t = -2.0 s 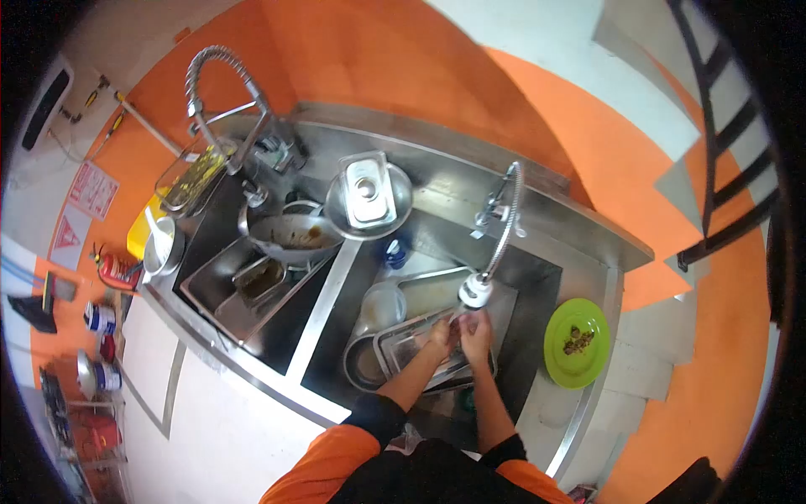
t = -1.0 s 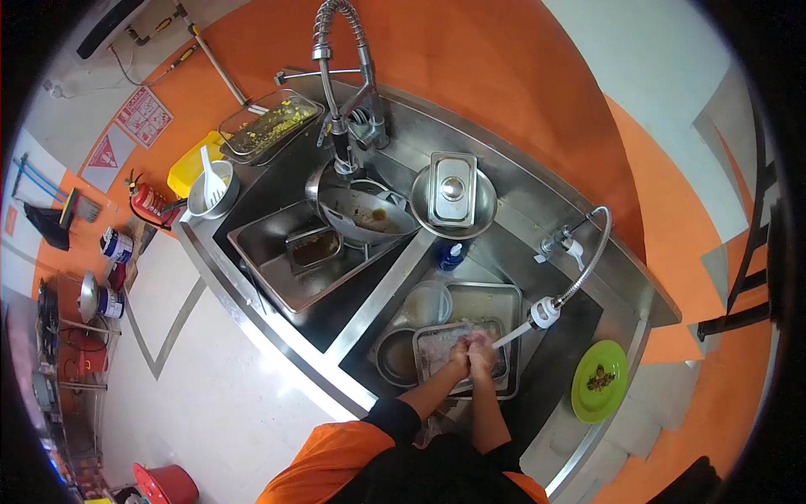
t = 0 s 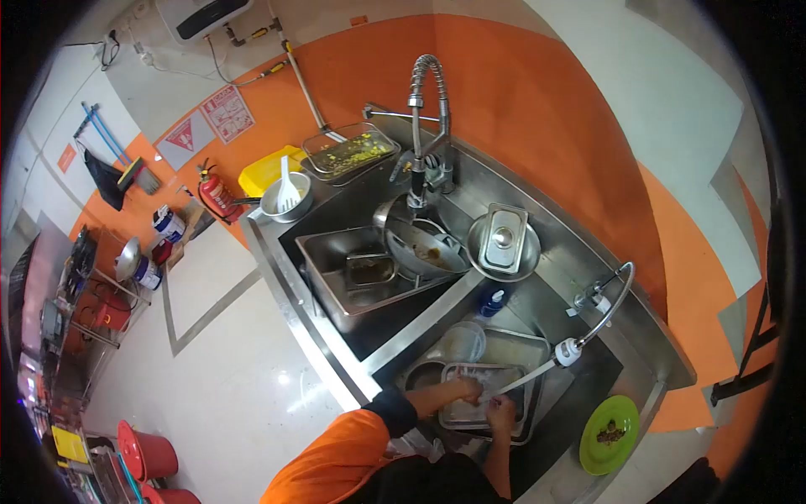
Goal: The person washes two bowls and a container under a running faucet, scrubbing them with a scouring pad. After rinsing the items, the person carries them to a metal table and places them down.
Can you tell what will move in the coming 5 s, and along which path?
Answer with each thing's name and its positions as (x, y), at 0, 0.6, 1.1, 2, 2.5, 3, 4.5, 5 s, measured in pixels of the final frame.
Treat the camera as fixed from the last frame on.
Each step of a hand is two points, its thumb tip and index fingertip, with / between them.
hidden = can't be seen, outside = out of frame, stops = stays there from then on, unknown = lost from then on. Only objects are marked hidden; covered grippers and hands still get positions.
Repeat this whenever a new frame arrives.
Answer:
steel mixing bowl: (502, 248) (502, 248) (502, 248) (506, 335) (499, 391) (487, 406) (503, 409) (511, 398)
rectangular steel lid: (502, 238) (502, 238) (502, 238) (486, 245) (496, 245) stops
left hand: (466, 402)/(470, 391) (388, 213)/(373, 198) (395, 209)/(375, 187) (467, 214)/(466, 214) (473, 240)/(466, 242) (474, 244)/(470, 246) (514, 395)/(518, 392) (493, 366)/(499, 381)
right hand: (494, 396)/(496, 396) (506, 385)/(507, 389) (501, 346)/(501, 351) (508, 366)/(525, 362) (502, 416)/(513, 413) (495, 426)/(504, 424) (522, 417)/(531, 405) (525, 411)/(550, 398)

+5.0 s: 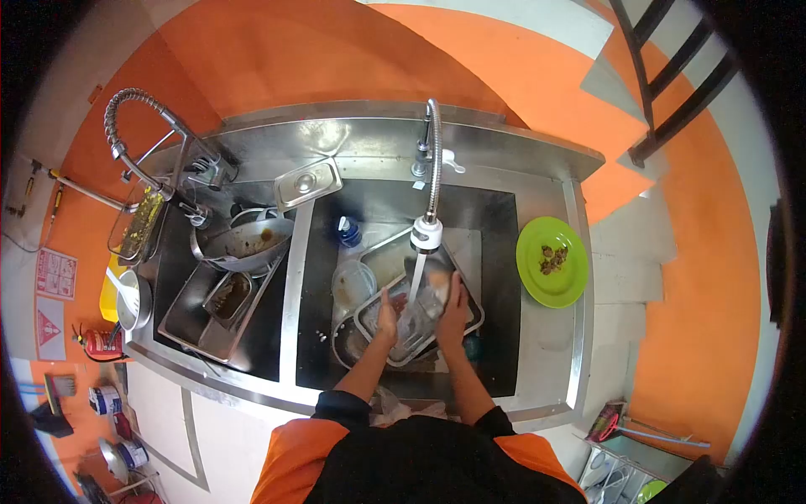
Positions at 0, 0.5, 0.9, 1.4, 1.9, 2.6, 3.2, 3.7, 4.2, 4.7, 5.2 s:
steel mixing bowl: (426, 302) (407, 324) (396, 321) (398, 320) (396, 312) (393, 318) (402, 298) (370, 308) (394, 305) (405, 294) (399, 316)
steel wool scouring pad: hidden hidden hidden hidden hidden (440, 298) (440, 298) (427, 300) (441, 309) (400, 312) (415, 309)
left hand: (387, 288)/(404, 295) (396, 309)/(396, 322) (388, 304)/(382, 313) (387, 309)/(384, 315) (381, 302)/(377, 311) (362, 310)/(365, 318) (386, 321)/(377, 314) (373, 322)/(366, 315) (390, 325)/(374, 290) (389, 321)/(380, 279) (384, 328)/(380, 290)
right hand: (446, 305)/(459, 278) (393, 297)/(390, 289) (392, 292)/(397, 296) (397, 288)/(396, 290) (402, 289)/(405, 291) (428, 301)/(423, 300) (412, 332)/(406, 321) (439, 308)/(430, 291) (448, 300)/(442, 295) (399, 309)/(406, 295) (406, 324)/(408, 306)

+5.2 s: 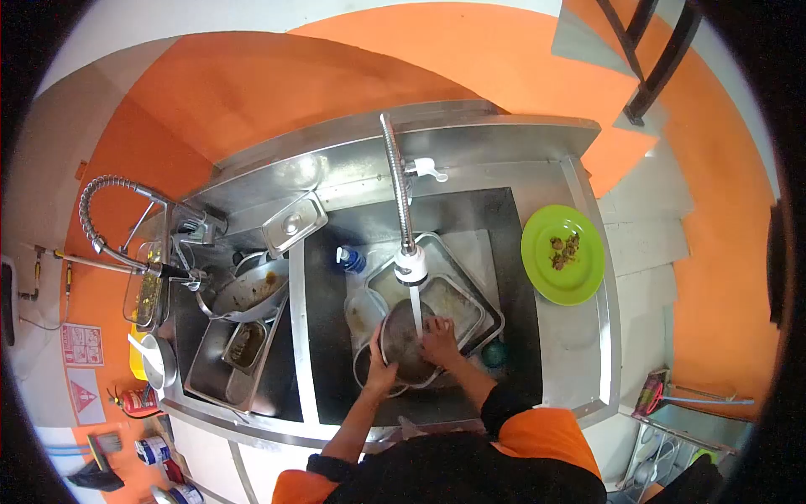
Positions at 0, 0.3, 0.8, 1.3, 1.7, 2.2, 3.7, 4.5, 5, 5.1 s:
steel mixing bowl: (411, 340) (409, 327) (414, 343) (413, 347) (403, 325) (417, 349) (422, 341) (429, 342) (420, 344) (414, 341)
steel wool scouring pad: (429, 328) (430, 325) (415, 348) (427, 323) (431, 323) (418, 343) (412, 351) (403, 355) (438, 328) (443, 307)
left hand: (394, 359)/(382, 322) (398, 351)/(377, 319) (403, 365)/(379, 334) (397, 367)/(379, 328) (401, 358)/(379, 338) (398, 364)/(378, 326) (410, 361)/(394, 340) (411, 357)/(419, 354) (410, 341)/(401, 342) (403, 334)/(397, 341)
right hand: (421, 345)/(420, 327) (421, 331)/(432, 319) (414, 349)/(413, 340) (422, 329)/(427, 320) (423, 329)/(427, 319) (418, 343)/(411, 333) (413, 353)/(406, 341) (406, 361)/(398, 349) (437, 349)/(431, 330) (431, 327)/(437, 309)

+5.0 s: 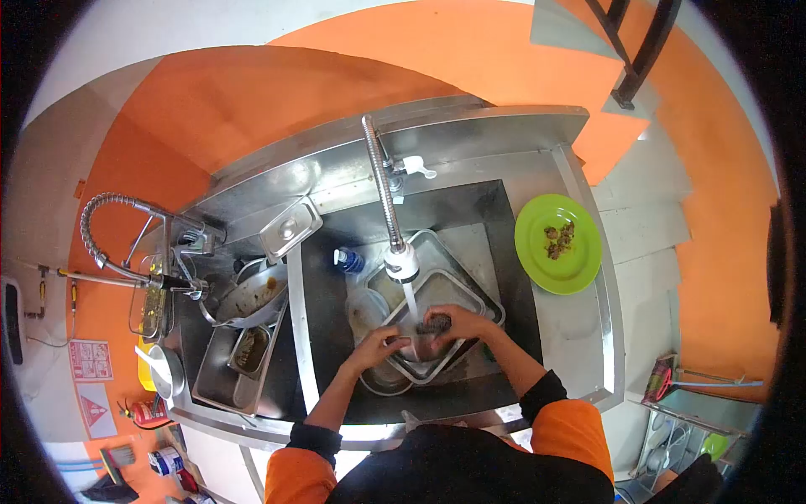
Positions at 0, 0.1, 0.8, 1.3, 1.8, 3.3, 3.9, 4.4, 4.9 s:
steel mixing bowl: (418, 340) (413, 337) (394, 339) (385, 346) (392, 351) (394, 355) (383, 343) (391, 354) (427, 330)
steel wool scouring pad: (436, 324) (440, 303) (416, 306) hidden hidden hidden hidden hidden (424, 321)
left hand: (407, 337)/(399, 339) (401, 332)/(396, 338) (364, 329)/(376, 331) (360, 333)/(370, 345) (359, 322)/(368, 343) (361, 327)/(357, 349) (357, 322)/(365, 334) (361, 341)/(374, 350) (390, 316)/(405, 328)
right hand: (435, 344)/(428, 326) (428, 323)/(433, 305) (403, 308)/(406, 304) (377, 331)/(373, 325) (381, 331)/(385, 323) (409, 315)/(413, 314) (389, 320)/(387, 311) (380, 322)/(381, 314) (413, 330)/(416, 323)

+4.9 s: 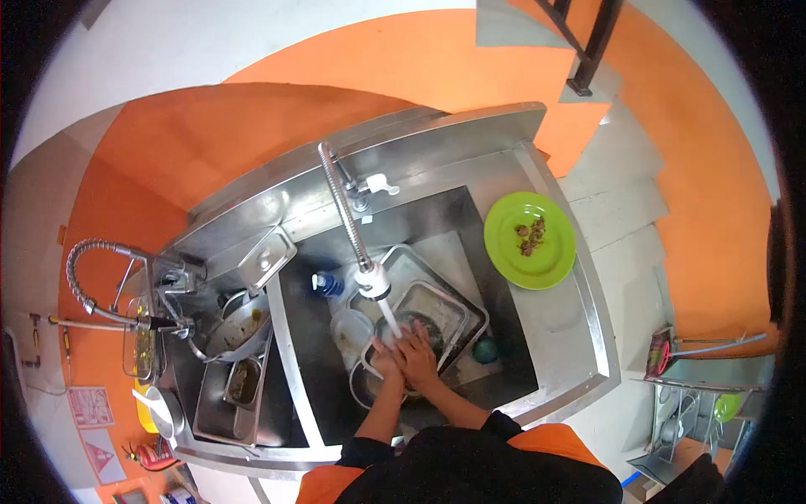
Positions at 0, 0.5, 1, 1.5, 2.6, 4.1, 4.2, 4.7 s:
steel mixing bowl: (411, 343) (424, 356) (422, 335) (417, 334) (405, 336) (422, 341) (404, 352) (356, 348)
steel wool scouring pad: (405, 334) (409, 344) (413, 353) (413, 352) (395, 366) hidden hidden (402, 332)
left hand: (374, 333)/(390, 343) (381, 329)/(388, 334) (385, 331)/(416, 328) (403, 357)/(405, 350) (381, 344)/(373, 341) (415, 340)/(431, 322) (394, 354)/(414, 339) (351, 354)/(353, 333)
right hand: (396, 345)/(399, 337) (452, 341)/(471, 332) (413, 358)/(412, 337) (407, 352)/(408, 337) (397, 366)/(389, 355) (381, 201)/(383, 195) (377, 180)/(381, 173) (401, 340)/(392, 316)

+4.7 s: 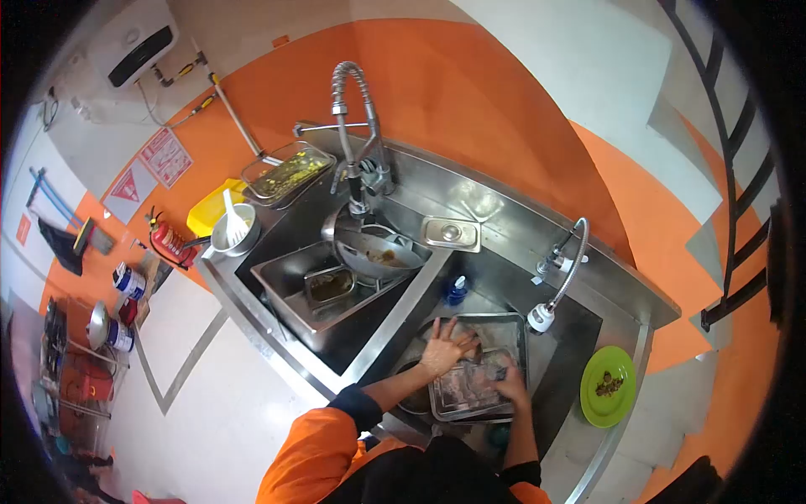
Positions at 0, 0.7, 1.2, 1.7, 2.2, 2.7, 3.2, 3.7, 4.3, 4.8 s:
steel mixing bowl: (458, 349) (464, 338) (465, 350) (470, 369) (547, 460) (571, 476) (578, 472) stops
steel mixing bowl: (336, 226) (336, 226) (336, 226) (336, 222) (352, 200) (313, 212) (361, 294) (471, 382) (485, 382) (479, 383)
steel wool scouring pad: (495, 368) hidden hidden hidden (485, 467) (525, 479) (513, 416) (509, 403) (505, 389) (467, 379)
left hand: (462, 349)/(479, 338) (442, 313)/(443, 308) (404, 358)/(407, 343) (326, 222)/(310, 212) (336, 237)/(340, 219) (282, 220)/(279, 189) (307, 309)/(307, 256) (461, 384)/(454, 361) (474, 388)/(474, 384) (464, 389)/(458, 363)
right hand: (490, 372)/(499, 352) (487, 360)/(489, 361) (467, 373)/(497, 362) (463, 391)/(454, 391) (512, 465)/(505, 456) (552, 473)/(541, 463) (525, 395)/(526, 388) (570, 272)/(582, 253) (514, 370)/(514, 370) (470, 379)/(477, 370)

